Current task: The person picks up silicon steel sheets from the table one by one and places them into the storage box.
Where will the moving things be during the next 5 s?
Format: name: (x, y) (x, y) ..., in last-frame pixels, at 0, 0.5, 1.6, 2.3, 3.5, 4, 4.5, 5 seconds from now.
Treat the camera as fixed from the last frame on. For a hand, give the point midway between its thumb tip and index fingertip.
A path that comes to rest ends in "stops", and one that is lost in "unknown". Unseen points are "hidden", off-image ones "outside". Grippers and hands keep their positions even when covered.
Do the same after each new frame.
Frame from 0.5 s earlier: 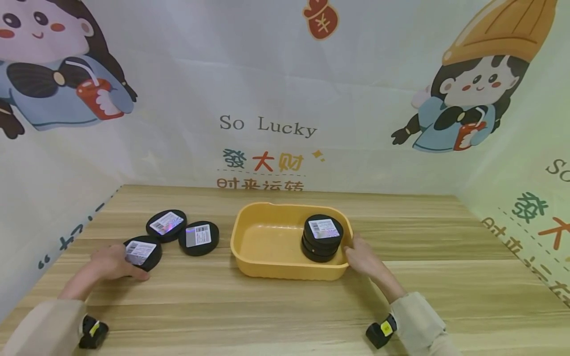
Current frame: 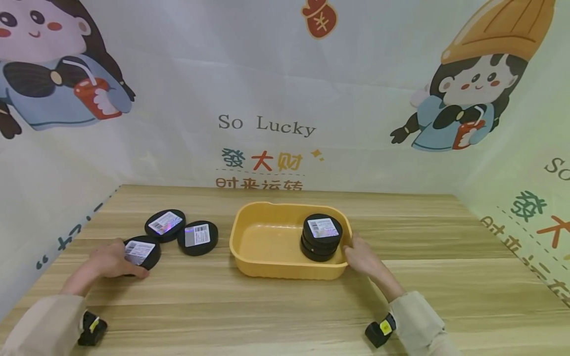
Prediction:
black round disc with barcode label: (138, 254) (135, 256) (138, 243) (179, 234) (252, 223) (266, 223) (268, 228) (268, 236)
left hand: (139, 255) (136, 258) (139, 240) (178, 231) (245, 219) (259, 224) (263, 232) (264, 240)

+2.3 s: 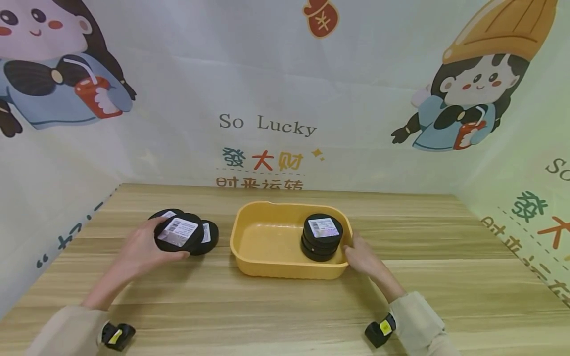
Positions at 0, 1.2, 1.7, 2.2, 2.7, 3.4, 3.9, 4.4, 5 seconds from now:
black round disc with barcode label: (179, 233) (252, 222) (266, 223) (269, 227) (268, 235) (266, 238) stops
left hand: (178, 231) (245, 219) (259, 224) (264, 232) (264, 240) (263, 245) (264, 240) (260, 223) (219, 202)

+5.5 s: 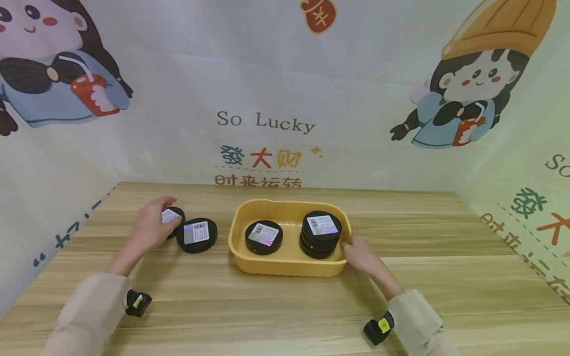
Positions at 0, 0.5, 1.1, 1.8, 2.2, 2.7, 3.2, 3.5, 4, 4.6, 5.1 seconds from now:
black round disc with barcode label: (167, 220) (167, 220) (167, 220) (166, 221) (165, 221) (162, 222) (156, 220) (153, 216) (155, 210) (171, 207) (193, 207)
left hand: (179, 206) (156, 221) (162, 228) (166, 227) (166, 227) (163, 228) (156, 227) (155, 224) (155, 213) (170, 209) (192, 208)

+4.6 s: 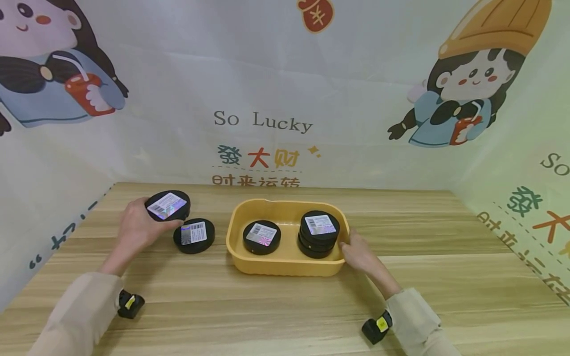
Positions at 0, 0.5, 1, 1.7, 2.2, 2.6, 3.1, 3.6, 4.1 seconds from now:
black round disc with barcode label: (167, 208) (190, 207) (213, 209) (242, 213) (257, 217) (261, 220) (264, 223) stops
left hand: (167, 209) (189, 209) (210, 210) (238, 213) (251, 216) (254, 218) (256, 221) (259, 226) (259, 230)

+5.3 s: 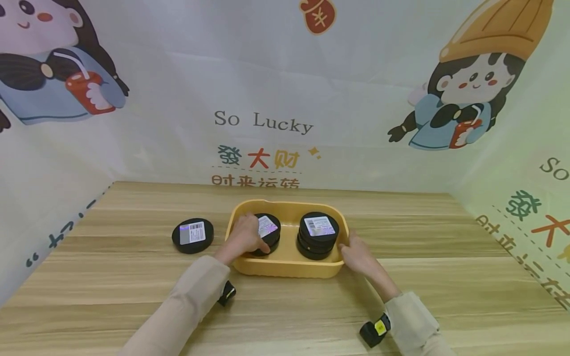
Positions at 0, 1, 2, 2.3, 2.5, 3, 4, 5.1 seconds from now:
left hand: (258, 235) (248, 214) (195, 211) (187, 222) (185, 227) (186, 239) (192, 240) (185, 232)

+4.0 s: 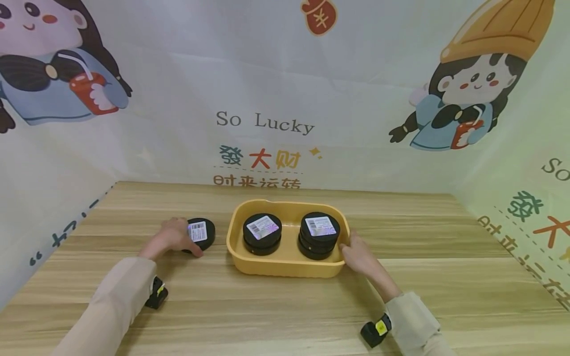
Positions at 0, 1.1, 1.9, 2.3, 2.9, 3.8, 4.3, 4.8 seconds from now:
black round disc with barcode label: (196, 234) (189, 229) (191, 217) (194, 213) (205, 211) (231, 210) (244, 215) (250, 218)
left hand: (194, 240) (186, 232) (192, 220) (195, 216) (205, 213) (229, 211) (239, 214) (244, 216)

